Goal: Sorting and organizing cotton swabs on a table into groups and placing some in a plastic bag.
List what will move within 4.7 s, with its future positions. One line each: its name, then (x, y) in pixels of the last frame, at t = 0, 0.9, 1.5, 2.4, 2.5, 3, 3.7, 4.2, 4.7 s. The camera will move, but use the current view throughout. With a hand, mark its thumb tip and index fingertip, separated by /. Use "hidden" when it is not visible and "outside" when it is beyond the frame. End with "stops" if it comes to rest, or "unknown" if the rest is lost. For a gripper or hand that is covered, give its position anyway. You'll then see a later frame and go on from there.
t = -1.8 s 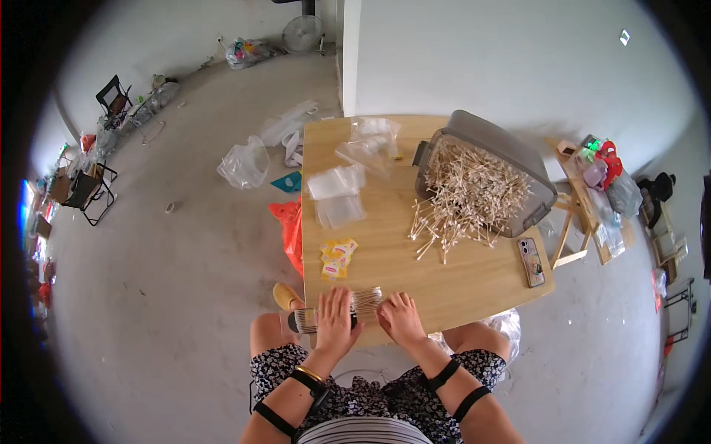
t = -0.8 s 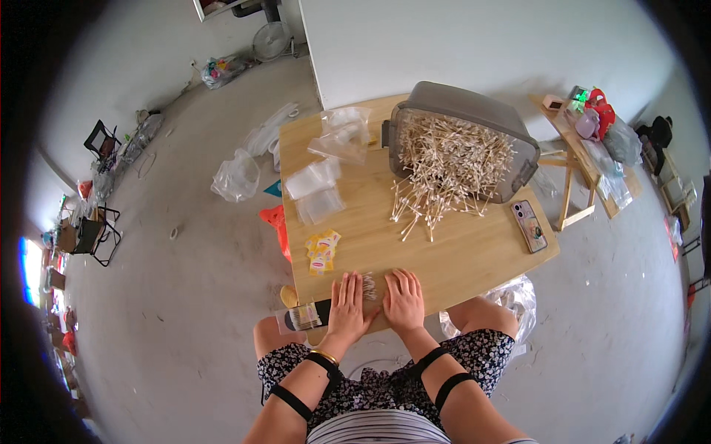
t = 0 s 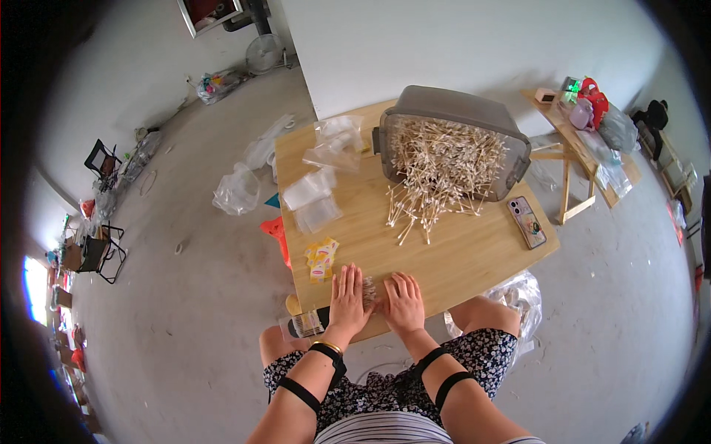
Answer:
left hand: (378, 302)/(356, 269) (377, 319)/(358, 284) (377, 306)/(354, 271) (379, 305)/(358, 272) (378, 309)/(358, 277) (380, 320)/(362, 286) (378, 336)/(357, 302) stops
right hand: (386, 297)/(388, 279) (386, 300)/(388, 280) (386, 299)/(388, 280) (385, 299)/(388, 280) (385, 299)/(387, 280) (387, 297)/(389, 278) (370, 290)/(371, 287) (366, 293)/(368, 290) (366, 285)/(366, 284)

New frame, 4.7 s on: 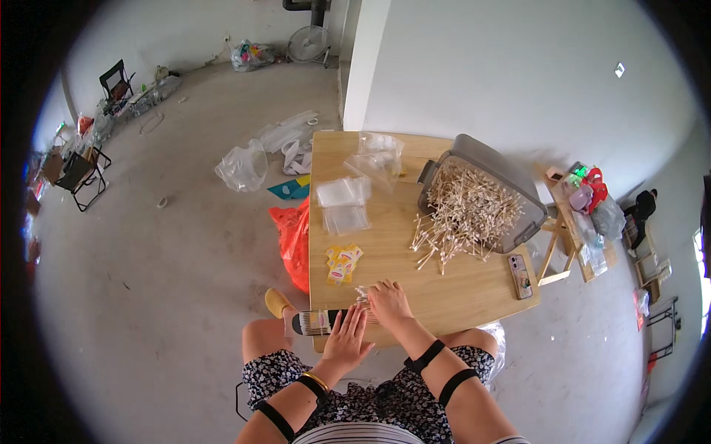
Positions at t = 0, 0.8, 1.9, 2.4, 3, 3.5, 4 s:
left hand: (373, 344)/(363, 311) (380, 334)/(367, 293) (380, 317)/(369, 281) unknown
right hand: (371, 297)/(372, 297) (406, 301)/(409, 292) (401, 300)/(407, 292) (404, 301)/(408, 291) (414, 300)/(415, 290) (389, 300)/(390, 285) (389, 291)/(393, 270)

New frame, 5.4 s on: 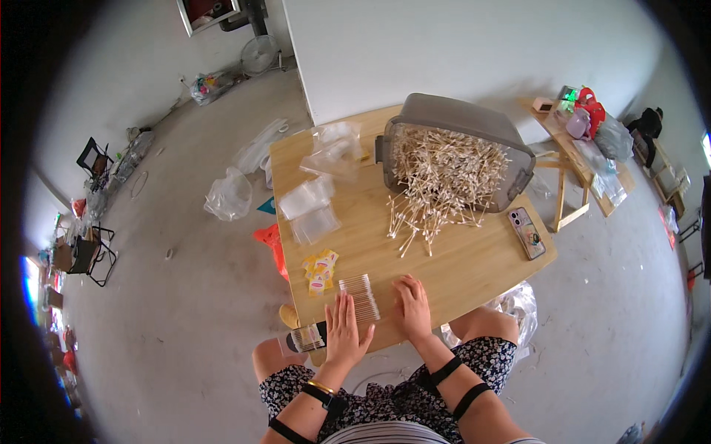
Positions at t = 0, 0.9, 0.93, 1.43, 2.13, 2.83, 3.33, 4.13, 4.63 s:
bunch of cotton swabs: (359, 300) (360, 304) (360, 304) (363, 307) (368, 314) (365, 318) (362, 316) (346, 327) (337, 329)
small clear plastic bag of swabs: (301, 340) (301, 340) (301, 340) (301, 340) (301, 340) (301, 340) (301, 340) (305, 338) (315, 335)
left hand: (371, 326)/(349, 296) (367, 337)/(353, 312) (368, 337)/(354, 311) (373, 333)/(354, 307) (378, 339)/(360, 307) (376, 338)/(358, 307) (377, 332)/(345, 304) (291, 325)/(276, 317) (293, 321)/(301, 333)
right hand: (395, 299)/(396, 282) (372, 315)/(363, 300) (372, 315)/(363, 301) (376, 312)/(365, 298) (392, 315)/(380, 298) (369, 333)/(372, 299) (364, 332)/(371, 297) (348, 340)/(355, 306) (342, 341)/(344, 311)

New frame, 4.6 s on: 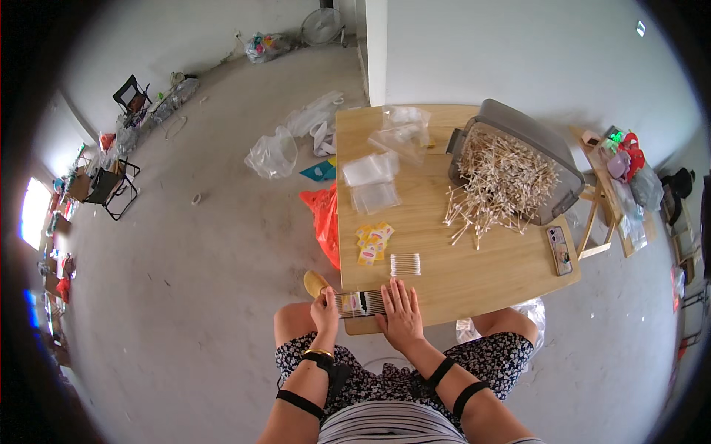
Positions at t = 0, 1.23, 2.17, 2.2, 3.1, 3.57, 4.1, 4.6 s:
bunch of cotton swabs: (374, 302) (356, 304) hidden hidden hidden hidden hidden hidden
small bunch of cotton swabs: (405, 264) (405, 264) (407, 265) (407, 266) (410, 277) (405, 273) (409, 279) (403, 284)
left hand: (329, 287)/(332, 300) (328, 289)/(330, 294) (412, 286)/(401, 255) (412, 288)/(401, 256) (417, 304)/(405, 271) (414, 304)/(406, 272) (417, 303)/(403, 270) (405, 299)/(381, 268)
right hand: (376, 315)/(386, 286) (354, 322)/(370, 287) (449, 259)/(451, 239) (455, 254)/(456, 235) (428, 260)/(423, 249) (412, 269)/(405, 256) (427, 264)/(420, 254) (403, 300)/(417, 266)

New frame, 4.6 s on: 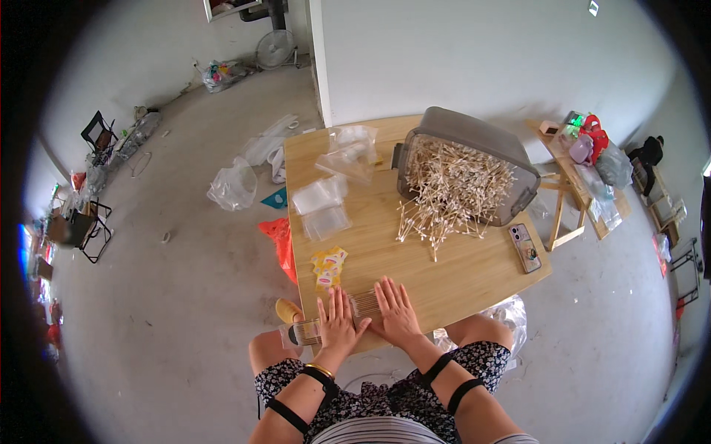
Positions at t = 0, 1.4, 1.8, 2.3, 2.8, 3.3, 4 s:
small bunch of cotton swabs: (363, 305) (363, 302) (351, 321) (333, 326) (319, 329) hidden hidden
left hand: (369, 319)/(342, 291) (374, 315)/(360, 290) (295, 316)/(282, 319) (292, 315)/(304, 322) (286, 317)/(292, 326) (281, 319)/(280, 321) (396, 307)/(385, 279)
right hand: (368, 320)/(377, 286) (362, 319)/(369, 286) (351, 332)/(359, 301) (336, 339)/(340, 308) (331, 346)/(343, 309) (338, 325)/(345, 299) (403, 228)/(402, 224)

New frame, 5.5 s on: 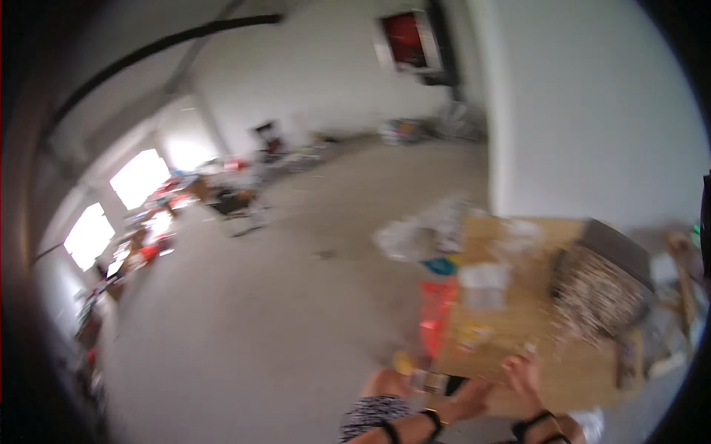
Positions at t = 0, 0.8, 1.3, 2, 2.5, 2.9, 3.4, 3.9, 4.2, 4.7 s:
handful of cotton swabs: hidden (510, 367) (504, 375) (498, 380) (494, 378) (492, 379) (497, 369) (494, 374) (494, 373) hidden
left hand: (479, 404)/(491, 383) (492, 384)/(492, 374) (493, 381)/(502, 358) (487, 385)/(495, 379) (486, 387)/(494, 363) (483, 389)/(492, 367) (499, 383)/(497, 351) (488, 401)/(491, 367) (492, 398)/(493, 362) unknown
right hand: (509, 360)/(510, 355) (508, 359)/(520, 350) (509, 383)/(521, 364) (529, 377)/(531, 373) (511, 368)/(512, 357) (523, 379)/(529, 366) stops

